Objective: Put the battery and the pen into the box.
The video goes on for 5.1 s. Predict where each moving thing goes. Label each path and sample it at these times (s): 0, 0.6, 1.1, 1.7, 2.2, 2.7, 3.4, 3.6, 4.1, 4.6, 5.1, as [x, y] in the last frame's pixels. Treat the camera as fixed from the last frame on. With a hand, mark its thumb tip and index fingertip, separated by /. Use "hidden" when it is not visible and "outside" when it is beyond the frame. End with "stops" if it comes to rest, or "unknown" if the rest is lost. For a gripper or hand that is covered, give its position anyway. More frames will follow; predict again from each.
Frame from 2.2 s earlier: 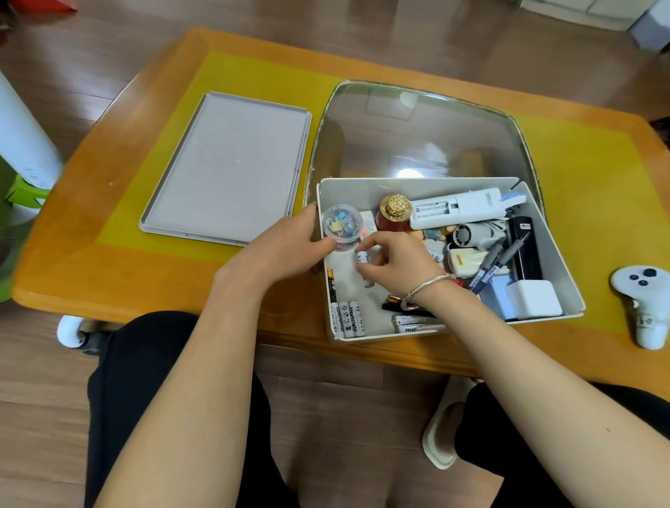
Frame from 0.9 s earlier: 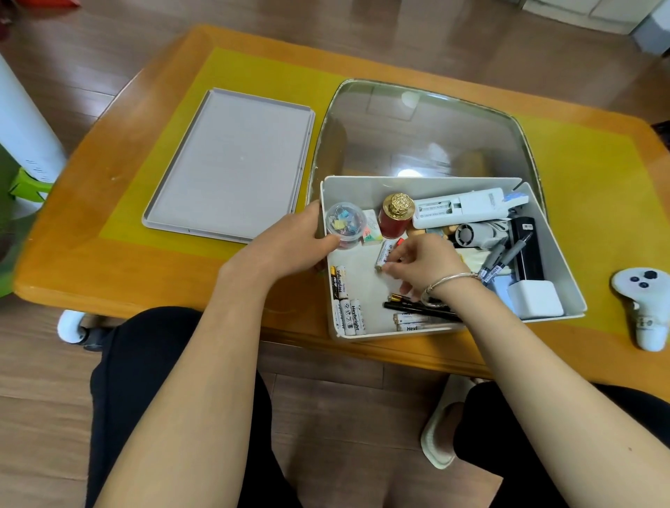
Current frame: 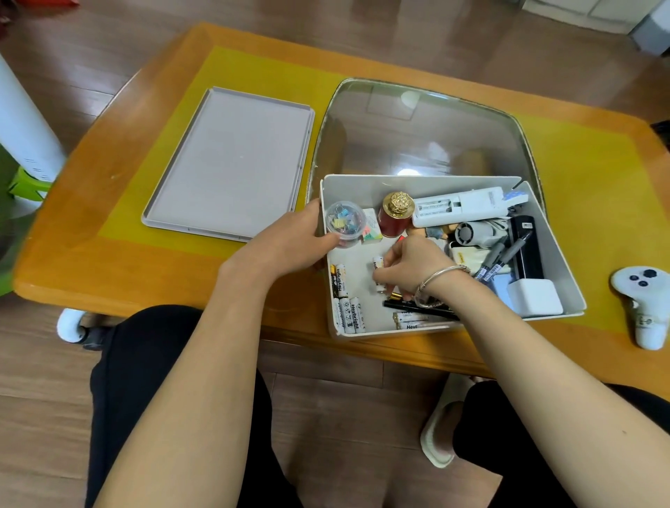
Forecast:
white battery: [379, 272] [352, 280] stops
white battery: [409, 316] [409, 316] [409, 316] [409, 316] [409, 316] [404, 292] [380, 267] [362, 277] stops
white battery: [415, 325] [415, 325] [415, 325] [415, 325] [415, 325] [404, 302] [382, 280] [380, 281] [376, 285] [366, 314] [366, 314]
black pen: [419, 309] [419, 309] [419, 309] [419, 309] [419, 309] hidden hidden hidden hidden [376, 277] [400, 289]
right hand: [378, 275]/[387, 281] [359, 284]/[351, 263] [360, 307]/[351, 262] [369, 298]/[356, 266] [383, 294]/[376, 278] [400, 303]/[409, 289] [370, 267]/[382, 268] [356, 268]/[360, 249] [367, 267]/[363, 253] [371, 307]/[363, 266] [376, 294]/[358, 262]

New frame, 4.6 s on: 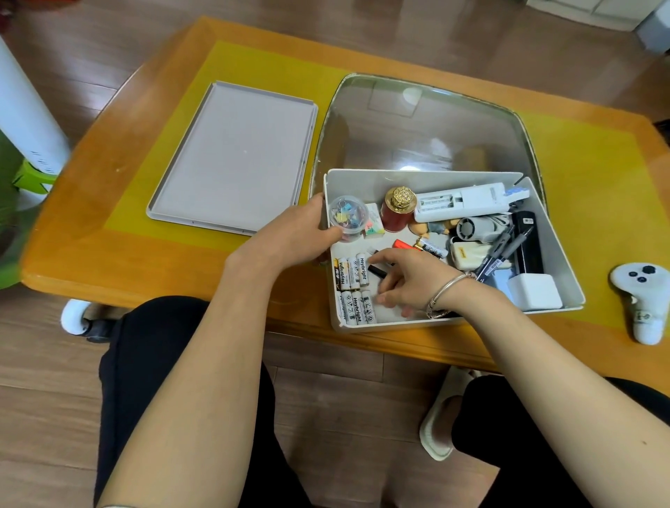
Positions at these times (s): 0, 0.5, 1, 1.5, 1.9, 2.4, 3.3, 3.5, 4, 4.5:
white battery: hidden hidden hidden [407, 260] [388, 280] [393, 275] [379, 306] stops
black and gold battery: hidden hidden hidden hidden hidden hidden [437, 288] [437, 291] [423, 276] [346, 269]
black pen: [378, 271] [402, 283] stops
right hand: [373, 301]/[365, 260] [378, 288]/[360, 256] [412, 257]/[410, 249] [416, 264]/[418, 262] [387, 280]/[396, 290] [391, 279]/[399, 279] [450, 264]/[448, 262] [446, 293]/[435, 287] [428, 279]/[425, 271] [343, 270]/[354, 258]

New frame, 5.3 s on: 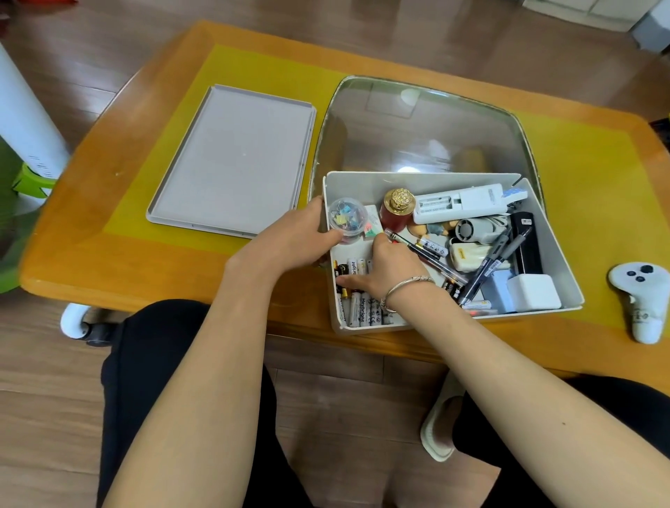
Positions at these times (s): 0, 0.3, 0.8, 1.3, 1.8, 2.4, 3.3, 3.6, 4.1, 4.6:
black and gold battery: hidden hidden hidden hidden hidden hidden [399, 271] [355, 269] [353, 275] [353, 276]
right hand: [336, 276]/[373, 244] [342, 270]/[369, 253] [341, 305]/[381, 290] [345, 303]/[380, 295] [372, 292]/[365, 244] [367, 279]/[349, 244] [393, 273]/[401, 262] [347, 266]/[358, 255] [351, 264]/[389, 262] [348, 269]/[383, 255]

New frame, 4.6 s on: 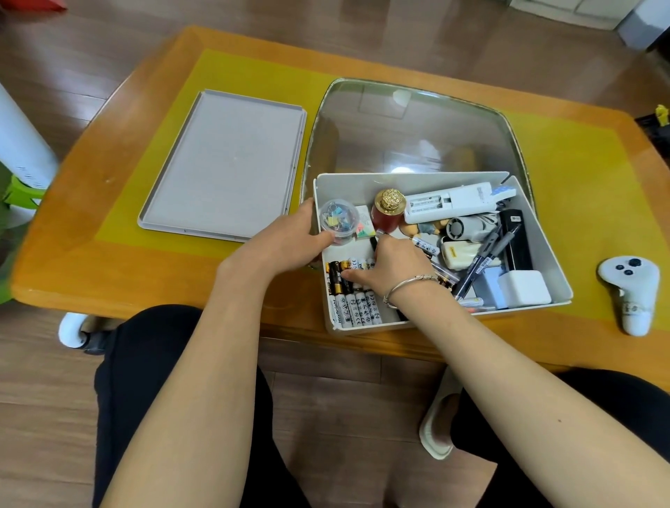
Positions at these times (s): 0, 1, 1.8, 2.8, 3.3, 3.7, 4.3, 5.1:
white battery: [426, 246] [421, 247] [420, 255] [374, 272] [384, 282] [392, 306] stops
black and gold battery: hidden [435, 294] [435, 294] [435, 294] [435, 294] [435, 294] [412, 268] [356, 275]
right hand: [341, 270]/[376, 255] [428, 245]/[432, 244] [419, 261]/[441, 271] [369, 271]/[382, 260] [382, 285]/[379, 271] [431, 279]/[430, 277] [409, 276]/[413, 269] [346, 269]/[365, 249]

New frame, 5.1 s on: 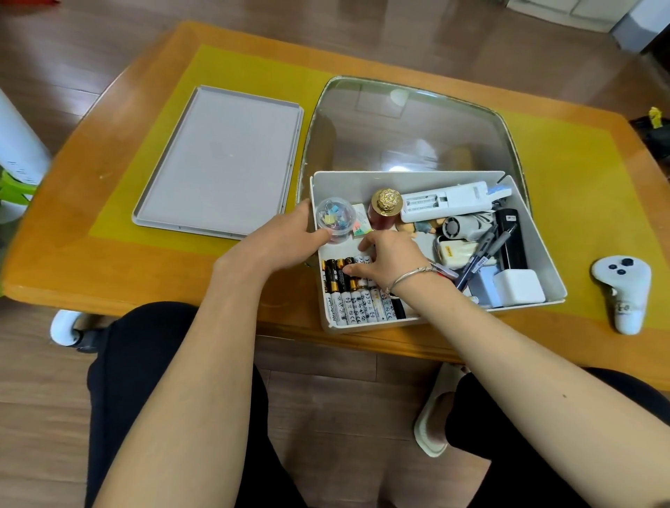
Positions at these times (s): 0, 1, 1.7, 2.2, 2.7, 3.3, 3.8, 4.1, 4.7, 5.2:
black and gold battery: hidden [432, 292] [367, 267] [361, 271] [361, 273] [362, 274] [362, 274] [362, 274] hidden hidden
pale pink pen: [438, 309] [438, 309] [438, 309] [438, 309] [438, 309] [438, 309] [438, 309] [437, 308] [482, 224] [448, 248]
gray gel pens: [478, 258] [478, 258] [478, 258] [478, 258] [478, 258] [478, 258] [478, 258] [478, 258] [478, 258] [494, 276]
red pen: [405, 257] [405, 257] [405, 257] [405, 257] [405, 257] [405, 257] [405, 257] [405, 257] [433, 261] [434, 266]
left hand: [334, 227]/[324, 204] [334, 228]/[322, 201] [335, 227]/[325, 205] [334, 228]/[325, 204] [335, 227]/[324, 202] [334, 227]/[325, 202] [336, 230]/[325, 207] [322, 189]/[306, 158] [397, 254]/[404, 242] [402, 277]/[412, 258]
right hand: [342, 267]/[361, 247] [430, 293]/[432, 288] [352, 264]/[365, 255] [347, 266]/[370, 248] [356, 274]/[353, 250] [372, 259]/[357, 254] [428, 277]/[418, 263] [441, 305]/[434, 296] [481, 240]/[487, 225] [453, 293]/[441, 280]

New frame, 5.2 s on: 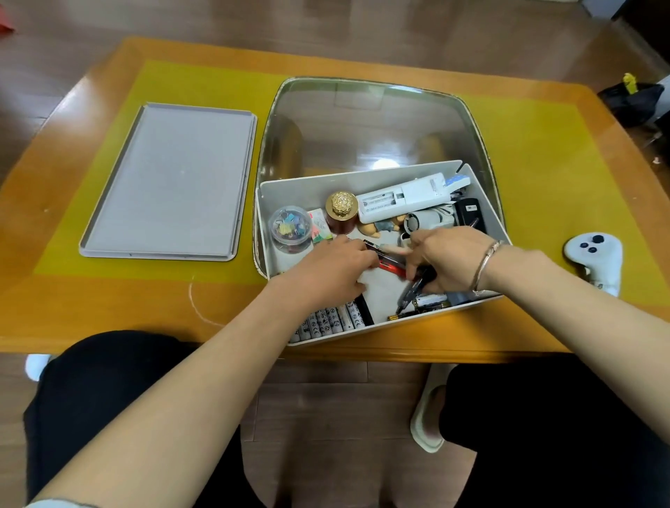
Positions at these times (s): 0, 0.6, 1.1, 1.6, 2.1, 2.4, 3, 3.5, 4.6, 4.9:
white battery with gold end: hidden hidden hidden hidden hidden [417, 293] [395, 277] [343, 283] [366, 308] [371, 311]
gray gel pens: [417, 286] [401, 280] [389, 276] [388, 273] [384, 272] [399, 274] [449, 263] stops
red pen: [390, 268] [377, 261] [373, 261] [373, 260] [367, 258] stops
left hand: [365, 280]/[376, 259] [359, 269]/[364, 252] [358, 274]/[360, 253] [361, 285]/[368, 261] [349, 273]/[349, 252] [349, 273]/[348, 252] [315, 270]/[341, 274] [310, 281]/[335, 275] [311, 280]/[331, 272] [308, 284]/[329, 278]
right hand: [418, 292]/[405, 280] [409, 286]/[407, 287] [410, 292]/[410, 288] [415, 284]/[409, 290] [407, 297]/[407, 293] [426, 281]/[424, 283] [391, 276]/[408, 276] [328, 265]/[341, 274] [358, 308]/[376, 299] [357, 301]/[377, 297]

